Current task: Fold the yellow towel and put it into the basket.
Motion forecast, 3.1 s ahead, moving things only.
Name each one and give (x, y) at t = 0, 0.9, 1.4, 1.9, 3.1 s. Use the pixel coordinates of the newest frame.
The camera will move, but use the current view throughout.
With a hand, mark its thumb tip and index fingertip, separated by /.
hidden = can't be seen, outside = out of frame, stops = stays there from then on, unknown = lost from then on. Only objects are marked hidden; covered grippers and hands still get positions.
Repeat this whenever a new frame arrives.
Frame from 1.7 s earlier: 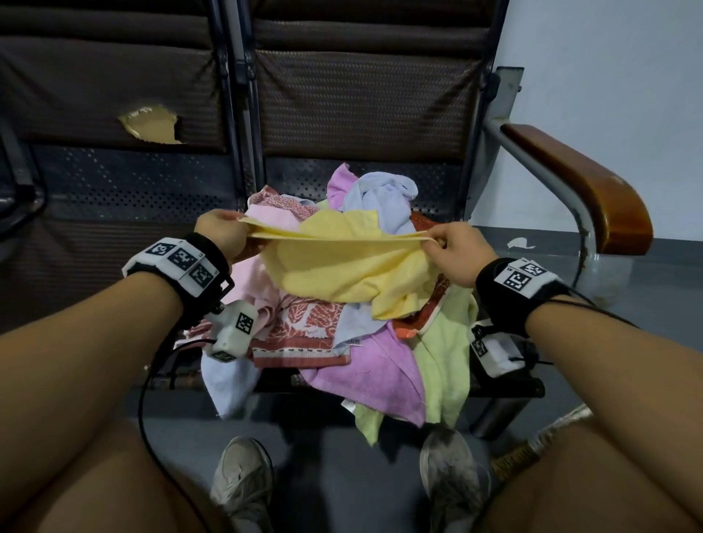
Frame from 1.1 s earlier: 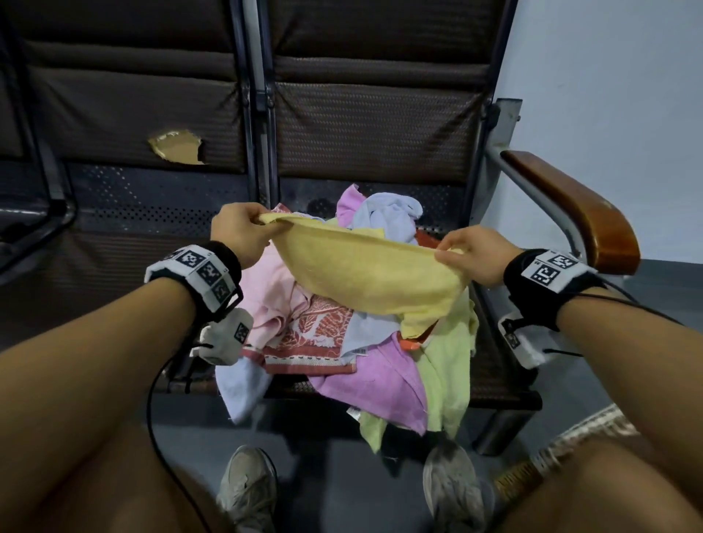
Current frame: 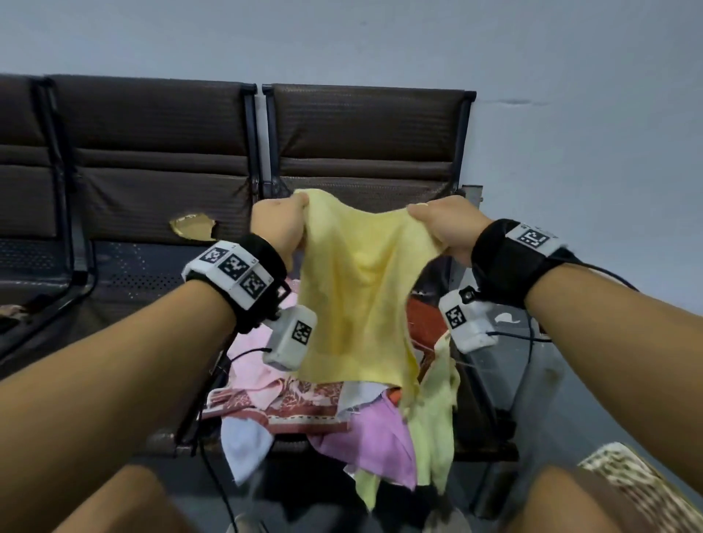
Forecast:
yellow towel: (360, 295) (394, 317) (372, 234) (365, 372) (361, 343)
left hand: (307, 196)/(311, 214) (357, 225)/(358, 227) (339, 218)/(336, 216) (328, 378)/(338, 375) (335, 358)/(337, 358)
right hand: (405, 211)/(407, 221) (392, 250)/(402, 251) (404, 214)/(406, 225) (393, 378)/(400, 386) (384, 357)/(385, 364)

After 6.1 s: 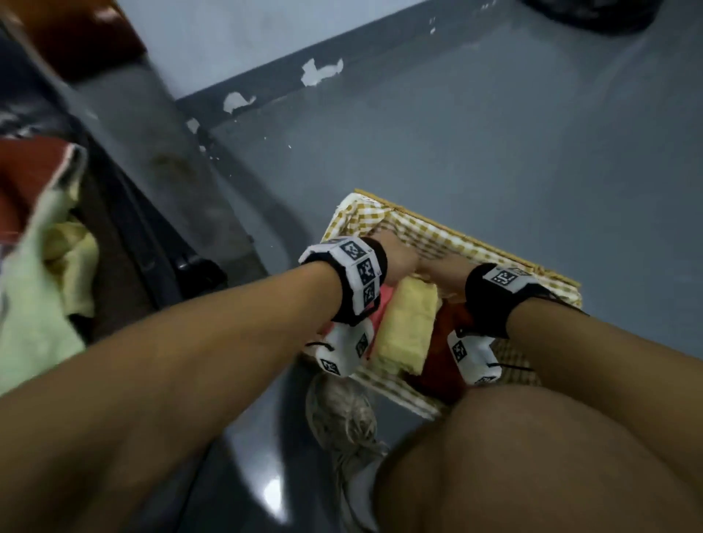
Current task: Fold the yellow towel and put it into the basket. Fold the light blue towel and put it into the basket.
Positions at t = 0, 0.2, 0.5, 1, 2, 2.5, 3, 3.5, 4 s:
right hand: (409, 262)/(417, 274) (340, 244)/(349, 254) outside/(22, 247) outside outside outside outside outside outside

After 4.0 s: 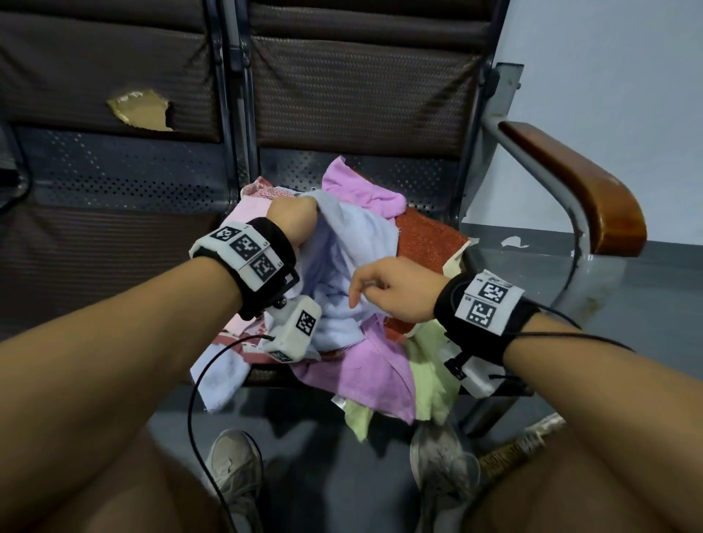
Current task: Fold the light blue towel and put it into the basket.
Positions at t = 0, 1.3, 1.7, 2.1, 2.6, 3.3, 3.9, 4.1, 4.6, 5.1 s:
light blue towel: (341, 264) (325, 257) (337, 254) (341, 263) (346, 270) (356, 264) (361, 192) (382, 174) (380, 204) (384, 235)
left hand: (314, 204)/(317, 210) (296, 183)/(292, 179) (256, 200)/(263, 189) (244, 204)/(266, 188) (265, 222)/(268, 216) (282, 229)/(281, 215) (261, 67)/(263, 54) outside/(258, 13) (371, 33)/(365, 41) (363, 135)/(379, 112)
right hand: (369, 288)/(353, 302) (328, 291)/(351, 297) (387, 198)/(392, 221) (385, 256)/(407, 277) (408, 267)/(379, 234) (453, 248)/(430, 256) (498, 126)/(488, 141) (526, 68)/(527, 90) (447, 68)/(438, 78) (411, 118)/(376, 113)

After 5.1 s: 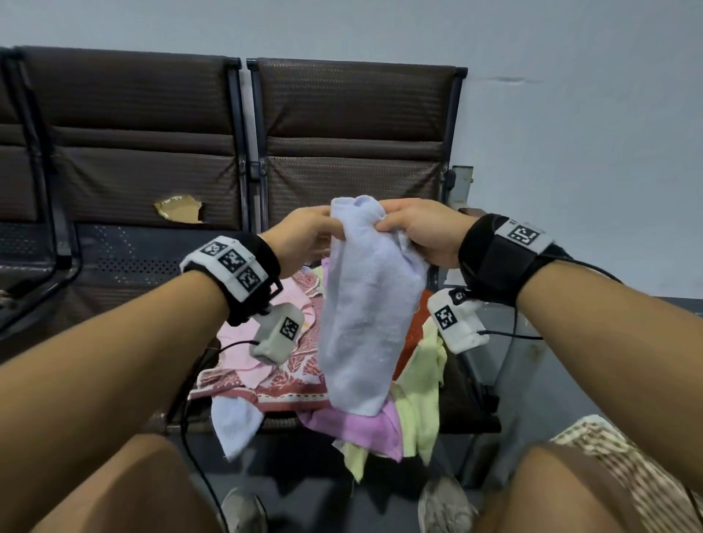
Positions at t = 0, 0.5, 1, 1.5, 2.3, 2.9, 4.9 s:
light blue towel: (368, 302) (364, 230) (363, 313) (364, 333) (361, 335) (368, 349) outside
left hand: (347, 242)/(357, 224) (332, 154)/(327, 144) (331, 324)/(329, 330) (333, 302)/(332, 313) (334, 338)/(328, 343) (344, 331)/(329, 349) outside
right hand: (375, 233)/(354, 229) (417, 163)/(413, 171) (400, 328)/(397, 337) (391, 304)/(390, 306) (389, 339)/(396, 348) (385, 347)/(392, 348) outside

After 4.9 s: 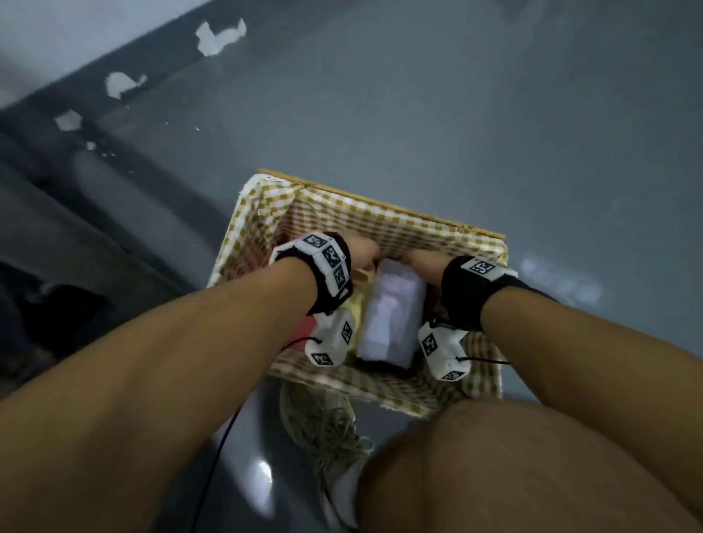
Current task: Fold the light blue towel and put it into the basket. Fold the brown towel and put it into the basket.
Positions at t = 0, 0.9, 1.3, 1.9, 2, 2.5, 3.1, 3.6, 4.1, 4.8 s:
left hand: (373, 257)/(373, 264) outside outside unknown
right hand: (397, 263)/(399, 270) outside outside outside outside outside outside unknown

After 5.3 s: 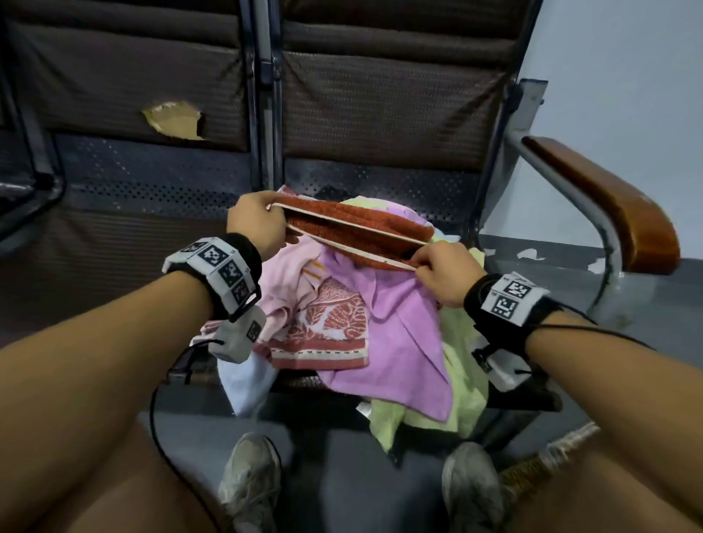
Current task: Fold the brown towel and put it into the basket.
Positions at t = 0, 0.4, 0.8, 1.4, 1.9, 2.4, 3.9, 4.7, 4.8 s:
rust-brown towel: (354, 231) (404, 229) (423, 169) (410, 205) (414, 203) (423, 209) (396, 293) (389, 260) (393, 261)
left hand: (271, 213)/(301, 206) (294, 138)/(319, 128) (274, 6)/(309, 15) (316, 79)/(315, 71) (314, 60)/(295, 92) (465, 73)/(466, 113) (352, 321)/(361, 318) (356, 233)/(348, 223) (367, 261)/(371, 244)
right hand: (424, 269)/(410, 272) (444, 193)/(464, 222) (492, 101)/(504, 132) (547, 155)/(518, 135) (511, 91)/(516, 147) (458, 56)/(456, 87) (431, 319)/(433, 319) (381, 300)/(380, 279) (391, 307)/(386, 269)

